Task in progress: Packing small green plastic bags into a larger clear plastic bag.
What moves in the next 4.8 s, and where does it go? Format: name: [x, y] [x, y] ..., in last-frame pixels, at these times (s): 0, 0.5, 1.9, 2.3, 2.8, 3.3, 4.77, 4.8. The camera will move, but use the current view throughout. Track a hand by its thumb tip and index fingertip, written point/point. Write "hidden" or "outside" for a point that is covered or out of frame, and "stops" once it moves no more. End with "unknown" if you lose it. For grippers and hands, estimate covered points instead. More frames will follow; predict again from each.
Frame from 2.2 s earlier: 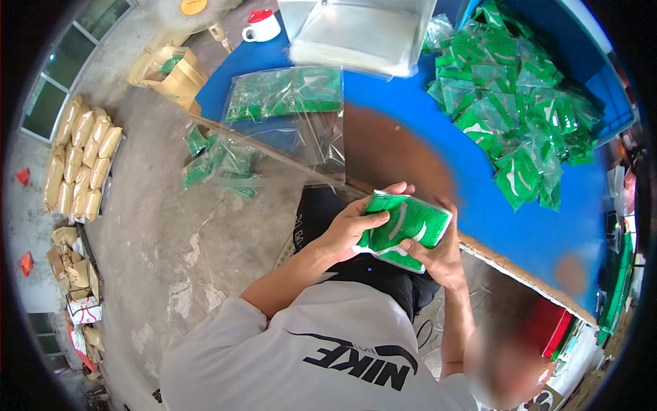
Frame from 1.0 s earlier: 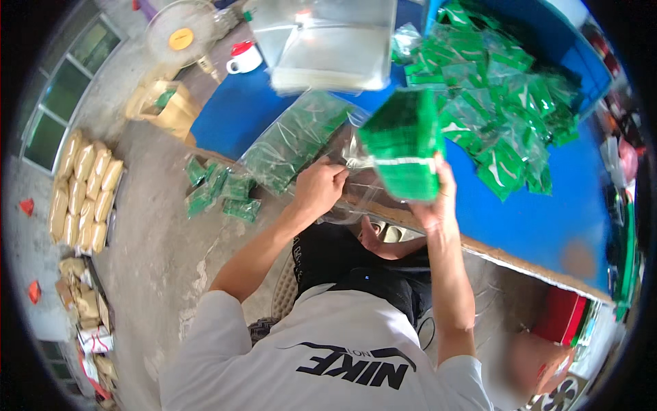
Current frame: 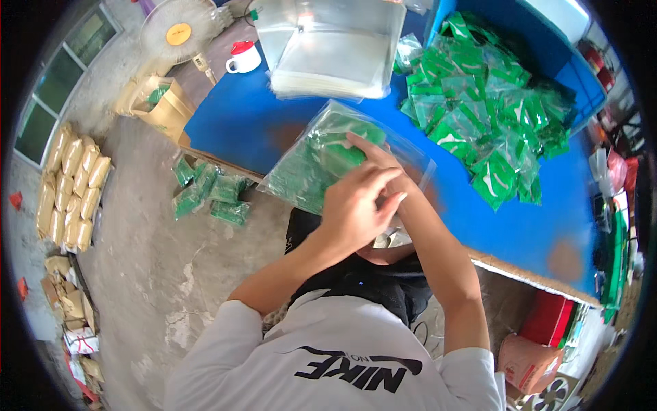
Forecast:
large clear plastic bag: [339, 170] [347, 171] [370, 166] [374, 168] [374, 173] [349, 178] [290, 145] [290, 145]
stack of small green bags: [347, 146] [350, 151] [354, 134] [358, 133] hidden hidden hidden hidden
left hand: [398, 186]/[396, 167] [293, 127]/[301, 120] [296, 187]/[305, 147] [295, 179]/[314, 140] [365, 166]/[371, 132] [323, 189]/[345, 149] [368, 224]/[371, 218] [370, 227]/[372, 220]
right hand: [358, 154]/[352, 134] [355, 141]/[368, 141] [391, 165]/[392, 154] [390, 166]/[388, 152] [371, 228]/[365, 209] [455, 144]/[484, 132] [405, 220]/[402, 196] [408, 208]/[405, 186]

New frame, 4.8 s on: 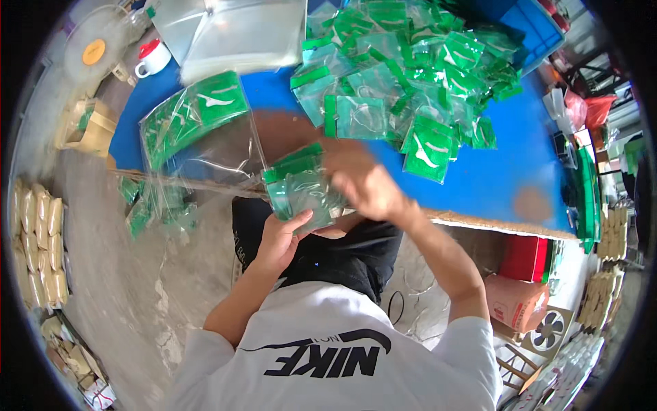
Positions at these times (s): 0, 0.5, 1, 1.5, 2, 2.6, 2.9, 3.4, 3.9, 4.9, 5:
stack of small green bags: [301, 189] [299, 194] [302, 194] [308, 203] [311, 194] [317, 189] [291, 200] [285, 211] [290, 190] [295, 195] [292, 201]
left hand: [304, 208]/[307, 199] [306, 210]/[305, 203] [307, 209]/[309, 199] [309, 225]/[312, 208] [307, 218]/[297, 194] [322, 218]/[332, 202] [303, 227]/[300, 202] [293, 230]/[296, 214] [291, 223]/[294, 209] [296, 219]/[301, 203] [294, 225]/[297, 206]
right hand: [338, 180]/[332, 156] [329, 142]/[325, 121] [354, 204]/[352, 189] [380, 211]/[392, 185] [405, 139]/[429, 134] [358, 207]/[355, 207] [381, 147]/[404, 130] [395, 190]/[399, 178] [341, 187]/[348, 162] [330, 146]/[338, 128] [326, 131]/[338, 118]

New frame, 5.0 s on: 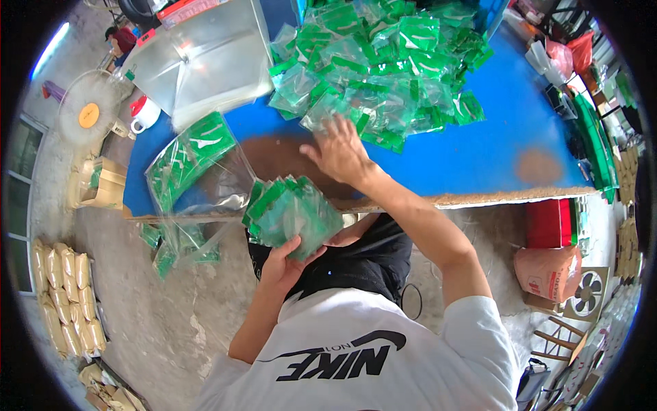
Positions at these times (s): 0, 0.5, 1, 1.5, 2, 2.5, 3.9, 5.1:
left hand: [297, 238]/[299, 220] [293, 237]/[292, 218] [292, 238]/[292, 220] [290, 240]/[287, 213] [303, 245]/[304, 220] [292, 234]/[289, 212] [280, 239]/[277, 216] [273, 248]/[273, 221]
right hand: [308, 144]/[317, 129] [340, 139]/[352, 118] [318, 174]/[323, 133] [335, 200]/[334, 201] [354, 130]/[359, 125] [318, 169]/[328, 188] [313, 204]/[320, 199] [331, 200]/[344, 159]

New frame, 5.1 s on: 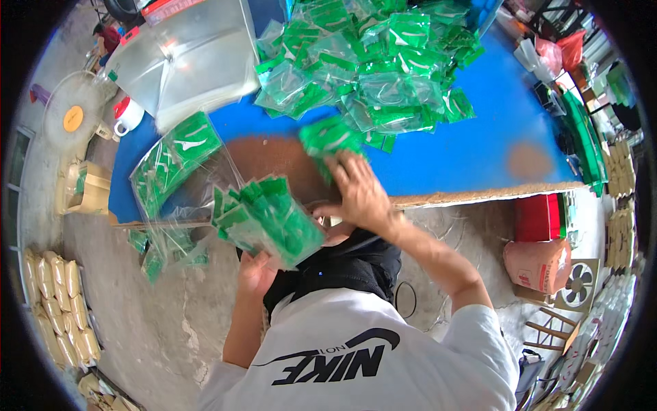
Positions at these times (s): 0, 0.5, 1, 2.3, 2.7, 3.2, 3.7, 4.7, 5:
stack of small green bags: [269, 221] [279, 215] [277, 217] [291, 213] [281, 214] [277, 217] [279, 210] [277, 210] [284, 211]
left hand: [263, 252]/[261, 224] [273, 249]/[278, 223] [280, 246]/[279, 221] [299, 242]/[299, 216] [277, 244]/[283, 222] [276, 245]/[282, 221] [267, 237]/[282, 219] [273, 245]/[280, 224] [277, 246]/[286, 224]
right hand: [321, 200]/[334, 158] [324, 180]/[329, 197] [327, 200]/[318, 184] [337, 174]/[345, 145] [365, 175]/[362, 170] [331, 168]/[348, 131] [332, 174]/[338, 173] [329, 182]/[330, 161] [367, 143]/[373, 129]

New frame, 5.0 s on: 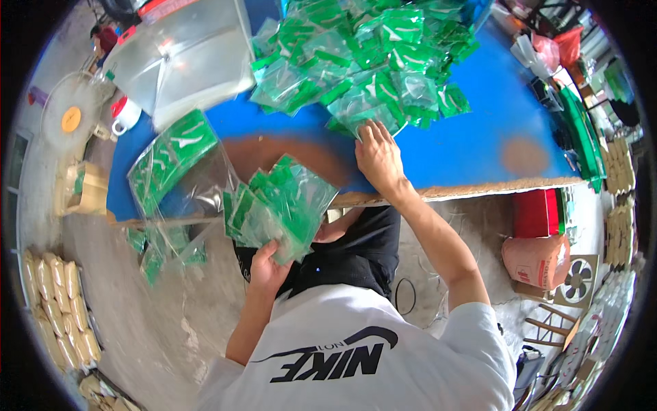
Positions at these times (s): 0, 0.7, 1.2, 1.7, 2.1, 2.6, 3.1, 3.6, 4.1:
stack of small green bags: [279, 208] [275, 206] [270, 210] [267, 210] [259, 178] [286, 158] [291, 144] [290, 144] [307, 150]
left hand: [273, 242]/[282, 221] [270, 234]/[275, 216] [272, 234]/[279, 211] [266, 238]/[275, 216] [265, 210]/[263, 186] [292, 185]/[266, 144] [299, 178]/[254, 122] [302, 177]/[262, 120] [314, 186]/[290, 134]
right hand: [361, 139]/[367, 125] [312, 212]/[307, 197] [320, 154]/[322, 133] [312, 164]/[311, 147] [323, 139]/[320, 112] [304, 186]/[324, 110] [301, 181]/[303, 123] [300, 174]/[308, 122] [311, 187]/[318, 140]

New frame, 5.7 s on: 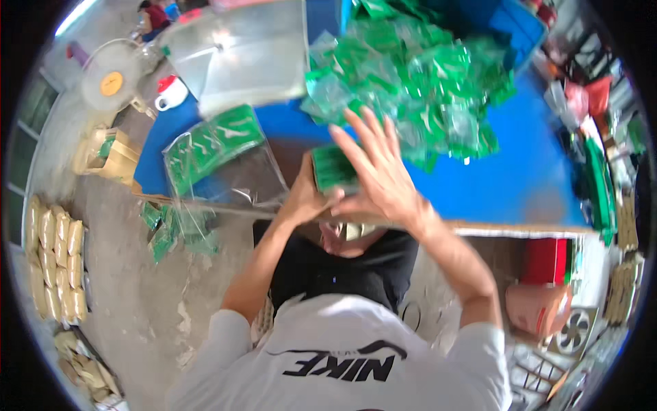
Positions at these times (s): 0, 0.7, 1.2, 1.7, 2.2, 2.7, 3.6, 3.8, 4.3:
large clear plastic bag: [224, 166] [224, 166] [224, 166] [224, 160] [234, 162] [227, 169] [261, 166] [282, 171] [291, 174]
stack of small green bags: [337, 170] [344, 213] [335, 218] [289, 217] [315, 188] [284, 182] [266, 165] [270, 175] [275, 172]
left hand: [346, 184]/[326, 146] [306, 183]/[312, 168] [270, 198]/[253, 162] [214, 190]/[220, 171] [263, 173]/[263, 166] [267, 149]/[265, 144] [324, 136]/[319, 131] [246, 132]/[240, 121] [252, 172]/[241, 140]
right hand: [346, 192]/[359, 121] [328, 215]/[340, 185] [349, 205]/[338, 191] [288, 203]/[284, 196] [313, 170]/[315, 164] [273, 162]/[272, 169] [319, 145]/[294, 142] [288, 145]/[278, 147] [268, 150]/[256, 162]

